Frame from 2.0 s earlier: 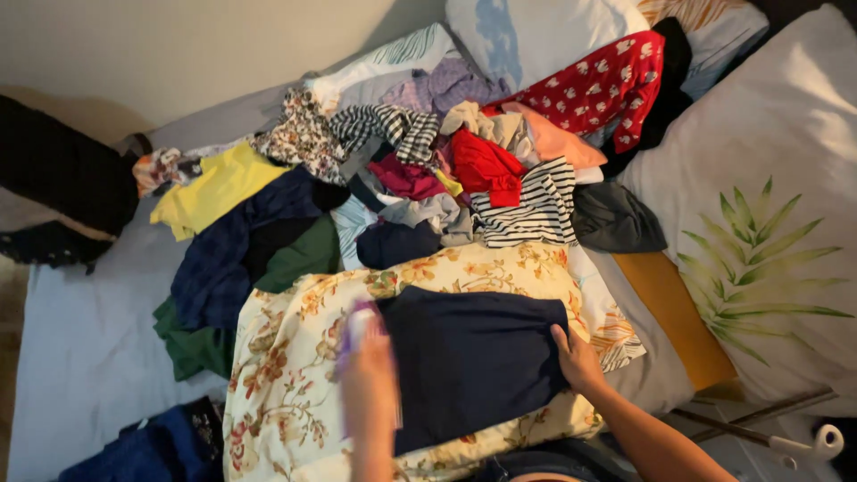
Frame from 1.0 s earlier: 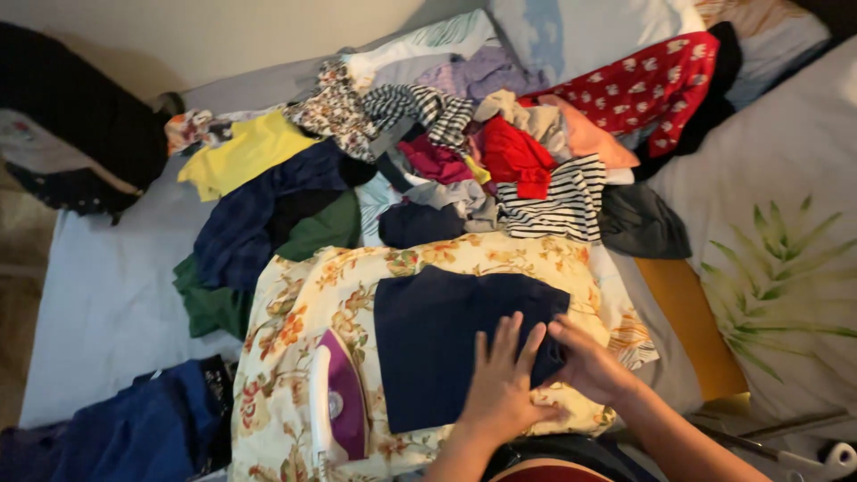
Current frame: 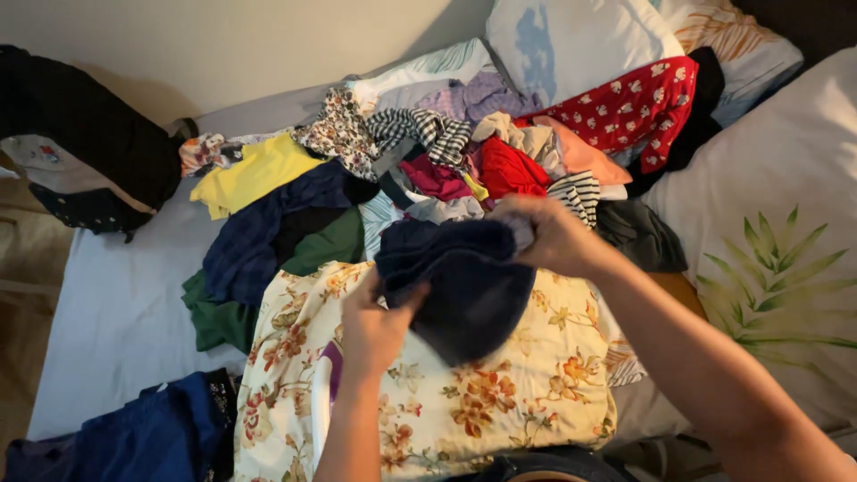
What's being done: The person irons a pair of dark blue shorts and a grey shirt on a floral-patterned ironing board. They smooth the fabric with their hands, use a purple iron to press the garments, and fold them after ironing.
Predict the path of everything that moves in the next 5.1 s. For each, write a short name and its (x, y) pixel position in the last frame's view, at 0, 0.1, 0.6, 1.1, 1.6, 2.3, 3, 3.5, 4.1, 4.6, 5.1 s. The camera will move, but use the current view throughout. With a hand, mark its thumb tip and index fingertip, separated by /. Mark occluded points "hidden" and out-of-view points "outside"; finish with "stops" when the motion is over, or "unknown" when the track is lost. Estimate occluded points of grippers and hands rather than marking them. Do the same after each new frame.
dark blue shorts: (458, 285) (458, 257) (491, 365) (488, 329) (489, 341) (484, 346) (484, 346) (486, 340) (489, 346) (481, 336) (480, 350)
left hand: (438, 303)/(421, 268) (413, 291)/(410, 258) (461, 460)/(464, 438) (454, 352)/(452, 344) (433, 350)/(417, 355) (429, 367)/(419, 367) (424, 365)/(415, 364) (438, 363)/(415, 339) (446, 361)/(422, 338) (445, 368)/(419, 341) (443, 395)/(420, 361)
right hand: (497, 263)/(489, 232) (508, 253)/(499, 224) (568, 441)/(547, 428) (532, 332)/(521, 329) (534, 349)/(536, 341) (530, 353)/(524, 347) (533, 349)/(520, 342) (524, 351)/(508, 340) (527, 324)/(518, 310) (527, 335)/(532, 312) (547, 369)/(566, 383)

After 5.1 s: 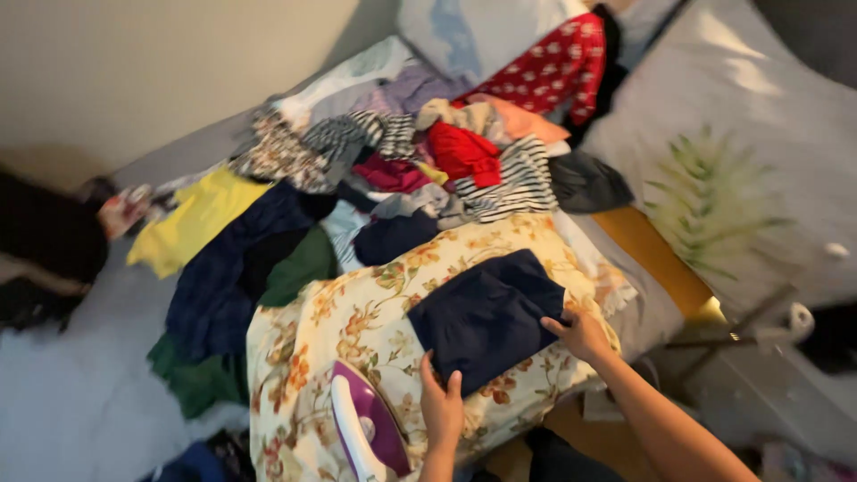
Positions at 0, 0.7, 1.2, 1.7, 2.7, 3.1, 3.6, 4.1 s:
dark blue shorts: (486, 319) (521, 440) outside outside outside (185, 460) stops
left hand: (462, 373)/(430, 350) (465, 442)/(459, 429) outside outside outside outside outside (426, 481)/(396, 435)
right hand: (544, 320)/(563, 327) (594, 480)/(608, 450) outside outside outside outside outside (497, 462)/(495, 440)

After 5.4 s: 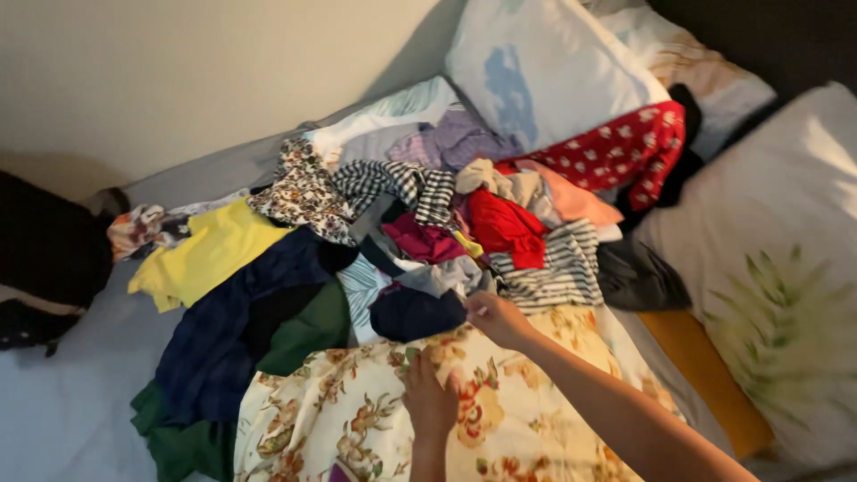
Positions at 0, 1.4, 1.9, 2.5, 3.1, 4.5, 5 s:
purple and white iron: (340, 473) (340, 473) (340, 473) (340, 473) (340, 473) outside (453, 476)
grey shirt with white panels: (446, 278) outside outside (524, 454) (518, 422) (500, 428) (511, 439)
right hand: (470, 318)/(469, 309) outside/(503, 413) (595, 399)/(589, 385) (529, 406)/(540, 351) (653, 286)/(656, 266) outside/(562, 477) outside

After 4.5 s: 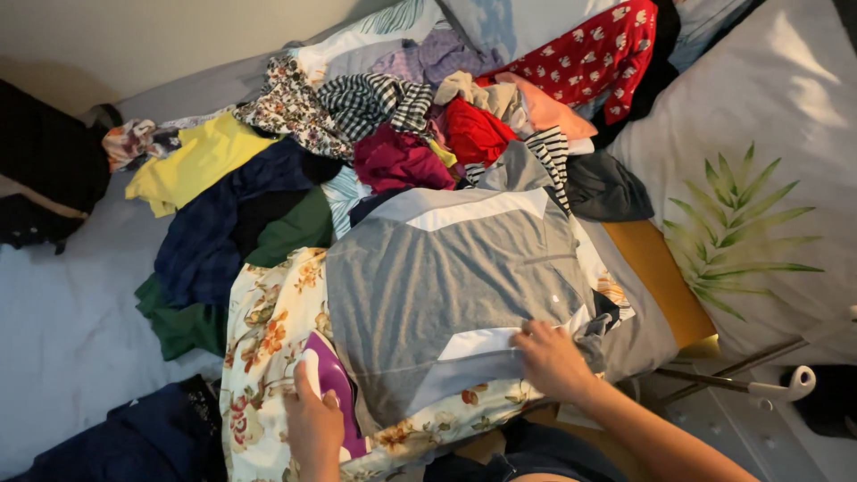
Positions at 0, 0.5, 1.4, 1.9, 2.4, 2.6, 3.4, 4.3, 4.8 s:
purple and white iron: (331, 392) (415, 329) (461, 357) (293, 383) (277, 376) stops
grey shirt with white panels: (455, 288) (461, 291) (461, 291) (461, 291) (461, 281) (460, 284) (466, 259) (420, 279) (423, 289)
left hand: (329, 393)/(297, 366) (433, 335)/(432, 312) (484, 355)/(471, 319) (298, 363)/(273, 345) (394, 419)/(404, 368) (368, 404)/(380, 361) (340, 308)/(342, 283) (289, 403)/(293, 401) unknown
right hand: (529, 367)/(517, 344) (517, 388)/(494, 361) (535, 370)/(501, 332) (552, 363)/(515, 327) (605, 368)/(622, 335) (616, 358)/(608, 345) (605, 253)/(596, 250) (564, 340)/(584, 303) (572, 359)/(579, 343)

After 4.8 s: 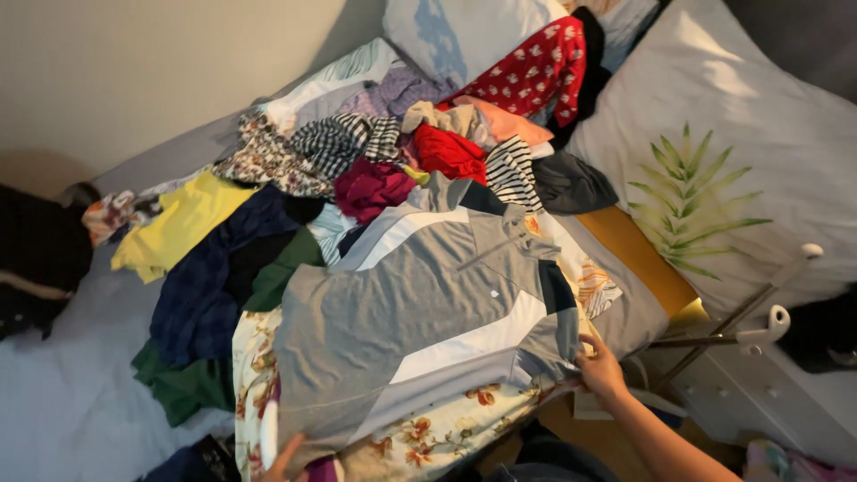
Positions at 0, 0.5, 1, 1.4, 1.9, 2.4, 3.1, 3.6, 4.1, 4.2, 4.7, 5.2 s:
purple and white iron: (272, 428) (369, 375) (454, 328) (474, 317) (498, 296) (505, 307) (393, 352) (250, 419) (256, 405) stops
right hand: (575, 350)/(577, 334) (569, 306)/(576, 312) (549, 288)/(561, 272) (572, 294)/(557, 254) (577, 303)/(564, 260) (562, 303)/(555, 268) (511, 348)/(493, 323) (513, 365)/(490, 330) (544, 366)/(504, 328) (540, 355)/(503, 325) (548, 342)/(509, 318) (585, 343)/(544, 326)

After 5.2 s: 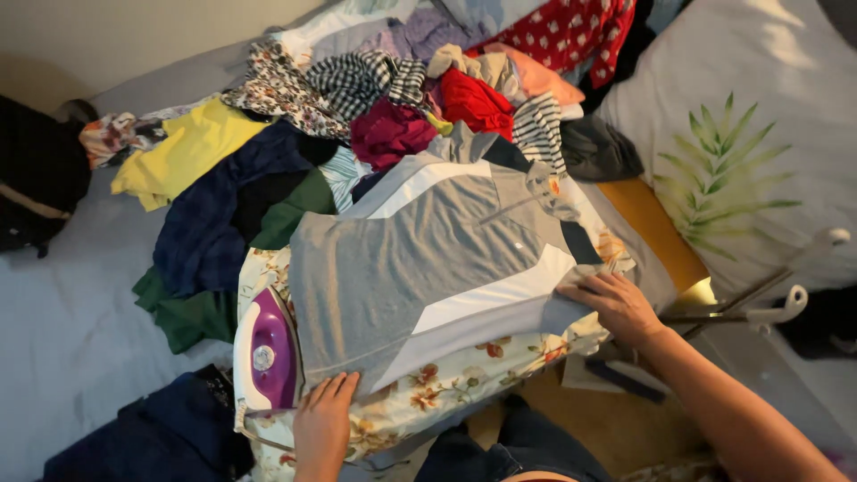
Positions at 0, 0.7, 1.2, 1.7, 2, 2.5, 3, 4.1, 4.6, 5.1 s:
purple and white iron: (266, 353) (266, 353) (266, 353) (266, 353) (263, 353) (395, 351) (322, 305) (397, 271) (435, 257) (484, 216)
grey shirt with white panels: (428, 268) (452, 295) (450, 311) (450, 311) (450, 311) (450, 311) (450, 311) (456, 304) (462, 309) (456, 313)
left hand: (339, 400)/(351, 373) (379, 450)/(383, 445) (445, 366)/(424, 340) (299, 362)/(264, 341) (256, 352)/(221, 324) (410, 367)/(405, 332) (347, 307)/(324, 285) (435, 262)/(411, 247) (478, 248)/(454, 229) (520, 207)/(501, 189)
right hand: (600, 305)/(561, 286) (624, 345)/(598, 341) (538, 339)/(516, 311) (506, 334)/(493, 295) (473, 362)/(458, 324) (484, 353)/(477, 315) (490, 341)/(481, 306) (556, 216)/(560, 199) (561, 221)/(563, 209) (566, 220)/(568, 205)

